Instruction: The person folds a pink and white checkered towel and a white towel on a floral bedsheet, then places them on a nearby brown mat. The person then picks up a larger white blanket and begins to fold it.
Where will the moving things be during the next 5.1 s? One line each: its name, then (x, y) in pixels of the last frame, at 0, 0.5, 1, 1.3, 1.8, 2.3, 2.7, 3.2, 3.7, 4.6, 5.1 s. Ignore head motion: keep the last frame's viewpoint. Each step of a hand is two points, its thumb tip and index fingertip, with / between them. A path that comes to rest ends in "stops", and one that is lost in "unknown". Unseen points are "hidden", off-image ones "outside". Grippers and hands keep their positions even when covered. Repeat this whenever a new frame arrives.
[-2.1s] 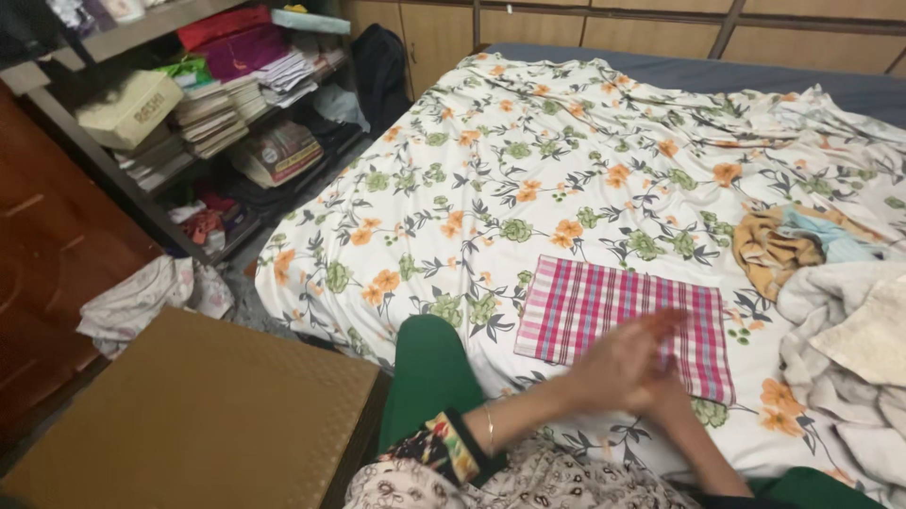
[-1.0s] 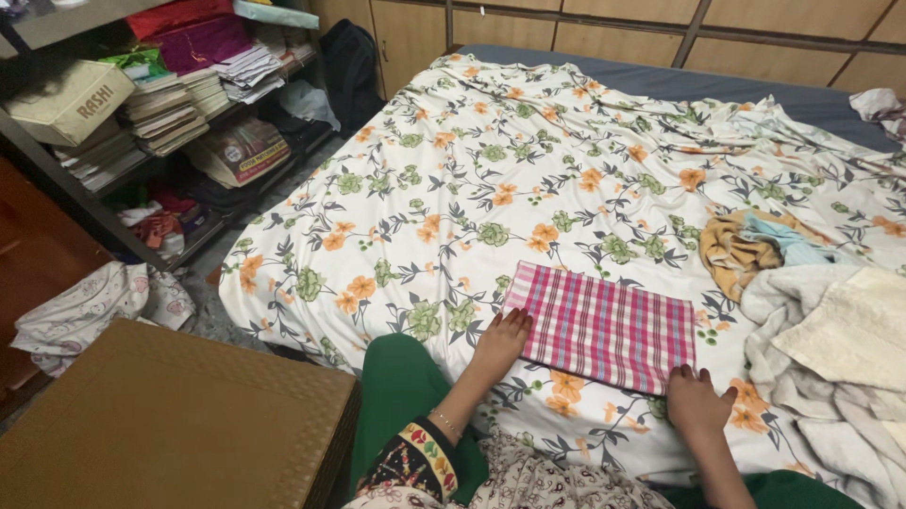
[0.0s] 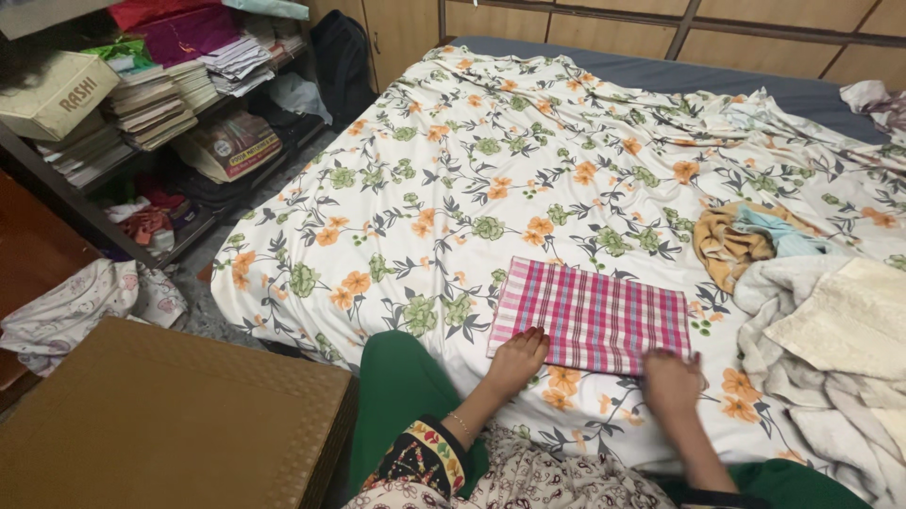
pink and white checkered towel: (593, 318) (592, 329) (592, 329) (592, 329) (594, 324) (574, 317) (583, 329) (571, 329) (578, 322) (601, 317) (712, 256)
left hand: (536, 353)/(542, 336) (597, 401)/(590, 397) (733, 502)/(743, 503) (679, 485)/(682, 484) (583, 338)/(578, 304) (505, 297)/(494, 269) (559, 314)/(562, 290) (505, 292)/(495, 267) (482, 302)/(475, 294) (566, 382)/(561, 339) (580, 359)/(569, 312)
right hand: (657, 369)/(650, 360) (735, 360)/(740, 353) (703, 193)/(701, 188) (694, 237)/(689, 233) (585, 329)/(592, 305) (634, 319)/(658, 300) (563, 309)/(569, 290) (635, 303)/(661, 289) (665, 334)/(686, 345) (691, 339)/(689, 302) unknown

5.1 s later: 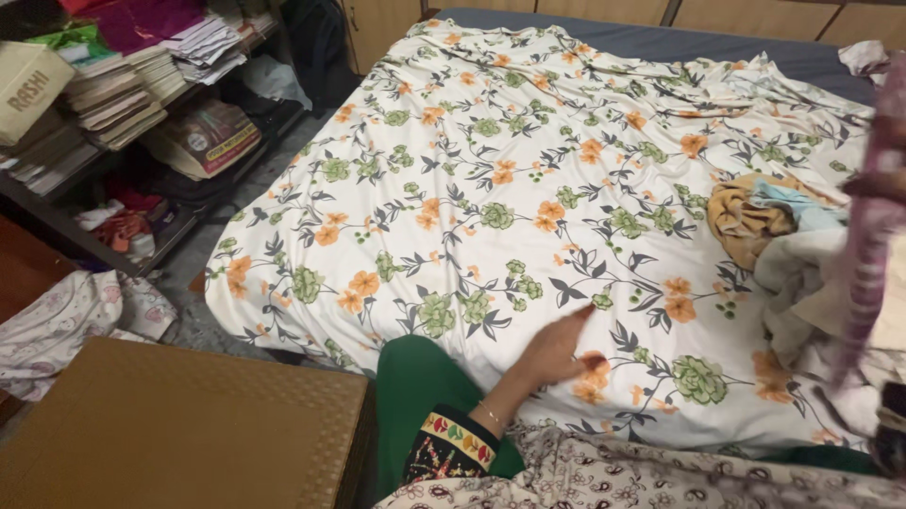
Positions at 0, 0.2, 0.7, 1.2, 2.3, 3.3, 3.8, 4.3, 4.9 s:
pink and white checkered towel: (740, 248) (799, 217) (615, 323) (599, 329) (572, 322) (575, 336) (589, 324) stops
left hand: (600, 359)/(586, 308) (544, 297)/(533, 281) (490, 285)/(503, 297) (501, 301)/(494, 320) (491, 288)/(483, 251) (484, 309)/(494, 282) (488, 319)/(510, 295) (514, 327)/(505, 276) (505, 295)/(514, 281)

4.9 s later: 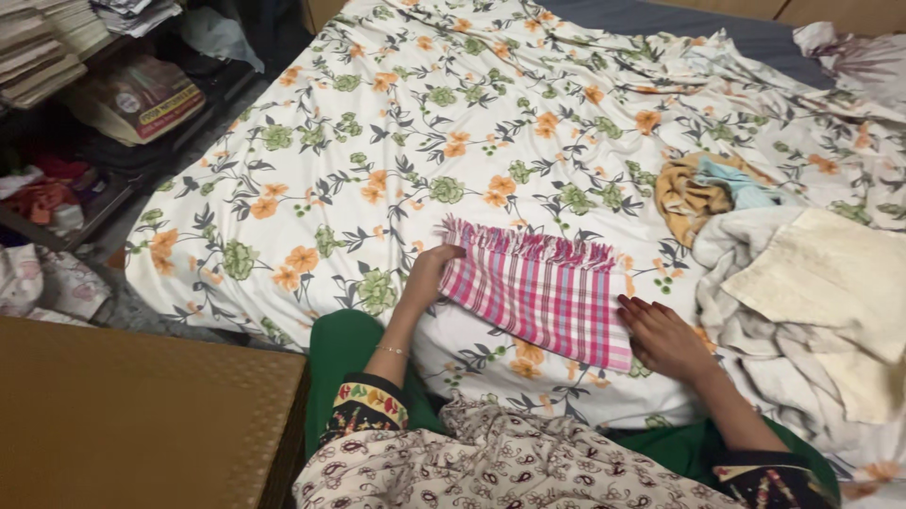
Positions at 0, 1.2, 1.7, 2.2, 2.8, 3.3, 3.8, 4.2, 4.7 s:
pink and white checkered towel: (537, 291) (534, 295) (533, 294) (531, 284) (521, 276) (519, 276) (529, 273) (531, 269) (531, 278)
left hand: (454, 267)/(463, 253) (452, 304)/(464, 281) (451, 297)/(458, 281) (446, 253)/(439, 267) (436, 246)/(430, 261) (426, 251)/(422, 263) (517, 273)/(516, 246) (500, 249)/(478, 229) (471, 252)/(458, 239)
right hand: (636, 343)/(621, 309) (625, 364)/(606, 320) (635, 339)/(624, 319) (618, 291)/(622, 305) (612, 276)/(618, 288) (611, 276)/(618, 286) (524, 264)/(527, 252) (551, 258)/(572, 240) (593, 267)/(607, 254)

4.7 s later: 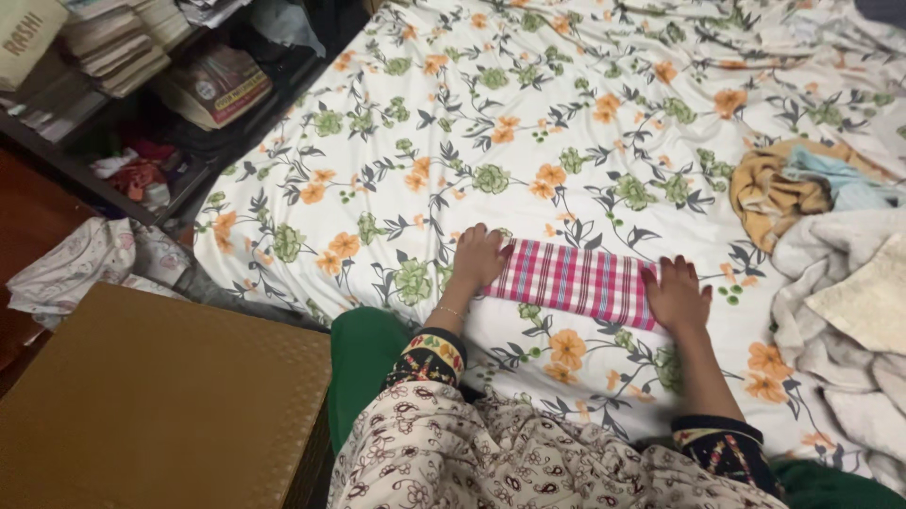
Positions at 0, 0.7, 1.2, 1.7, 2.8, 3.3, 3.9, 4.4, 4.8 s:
left hand: (510, 250)/(498, 235) (558, 264)/(552, 249) (529, 238)/(504, 249) (524, 232)/(508, 248) (565, 278)/(543, 245) (497, 266)/(478, 240) (493, 266)/(472, 267) (489, 257)/(492, 263) (483, 263)/(478, 259)
right hand: (644, 273)/(663, 258) (562, 260)/(567, 247) (614, 252)/(628, 272) (626, 250)/(646, 273) (580, 277)/(595, 257) (644, 279)/(677, 259) (565, 318)/(569, 283) (553, 314)/(567, 278) (584, 260)/(581, 236)

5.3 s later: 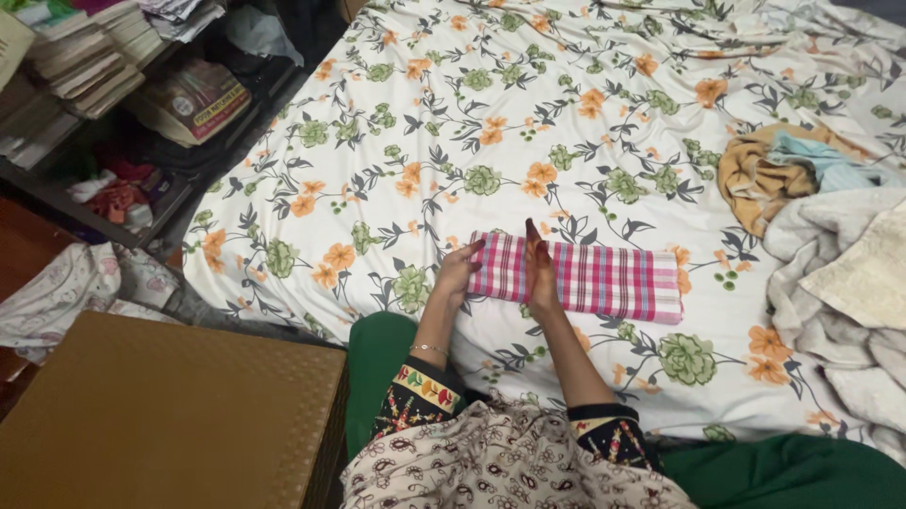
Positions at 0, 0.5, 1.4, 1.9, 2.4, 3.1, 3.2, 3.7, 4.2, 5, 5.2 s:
pink and white checkered towel: (575, 277) (581, 276) (578, 277) (580, 274) (579, 279) (574, 272) (565, 276) (540, 286) (538, 291) (549, 289) (575, 276)
left hand: (480, 265)/(485, 241) (488, 273)/(489, 240) (486, 267)/(483, 241) (491, 266)/(488, 237) (493, 271)/(488, 246) (487, 285)/(484, 259) (479, 291)/(472, 263) (451, 308)/(442, 274) (447, 305)/(438, 273) (468, 287)/(455, 251) (537, 261)/(523, 235)
right hand: (540, 243)/(530, 219) (497, 246)/(493, 230) (539, 234)/(548, 214) (548, 234)/(549, 217) (542, 242)/(542, 225) (534, 250)/(527, 237) (538, 253)/(527, 246) (517, 261)/(507, 242) (529, 260)/(519, 246) (546, 262)/(519, 246) (571, 256)/(531, 244)

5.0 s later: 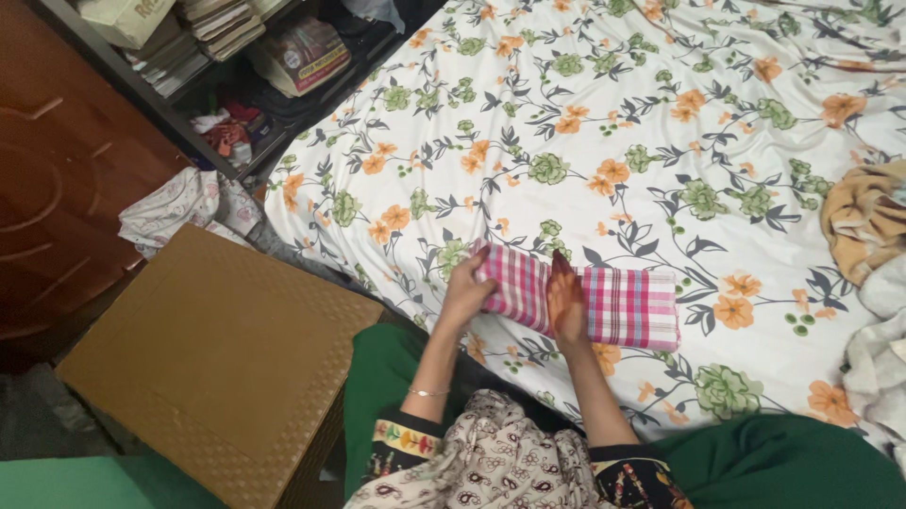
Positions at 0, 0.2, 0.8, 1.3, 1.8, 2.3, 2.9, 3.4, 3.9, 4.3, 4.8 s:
pink and white checkered towel: (580, 301) (610, 293) (623, 306) (617, 294) (615, 304) (625, 293) (630, 296) (630, 304) (614, 305) (615, 305) (601, 308)
left hand: (497, 283)/(492, 245) (570, 271)/(562, 242) (673, 317)/(667, 294) (690, 304)/(682, 290) (690, 322)/(681, 282) (605, 289)/(591, 254) (614, 304)/(614, 268) (610, 310)/(609, 275) (614, 323)/(625, 288) (628, 328)/(636, 294) (633, 319)/(634, 278)
right hand: (582, 273)/(560, 251) (612, 271)/(574, 252) (730, 327)/(690, 295) (696, 375)/(660, 346) (633, 331)/(602, 305) (659, 322)/(630, 286) (639, 301)/(644, 297) (706, 312)/(708, 299) (623, 277)/(640, 262) (651, 287)/(675, 279) (649, 285)/(670, 307)

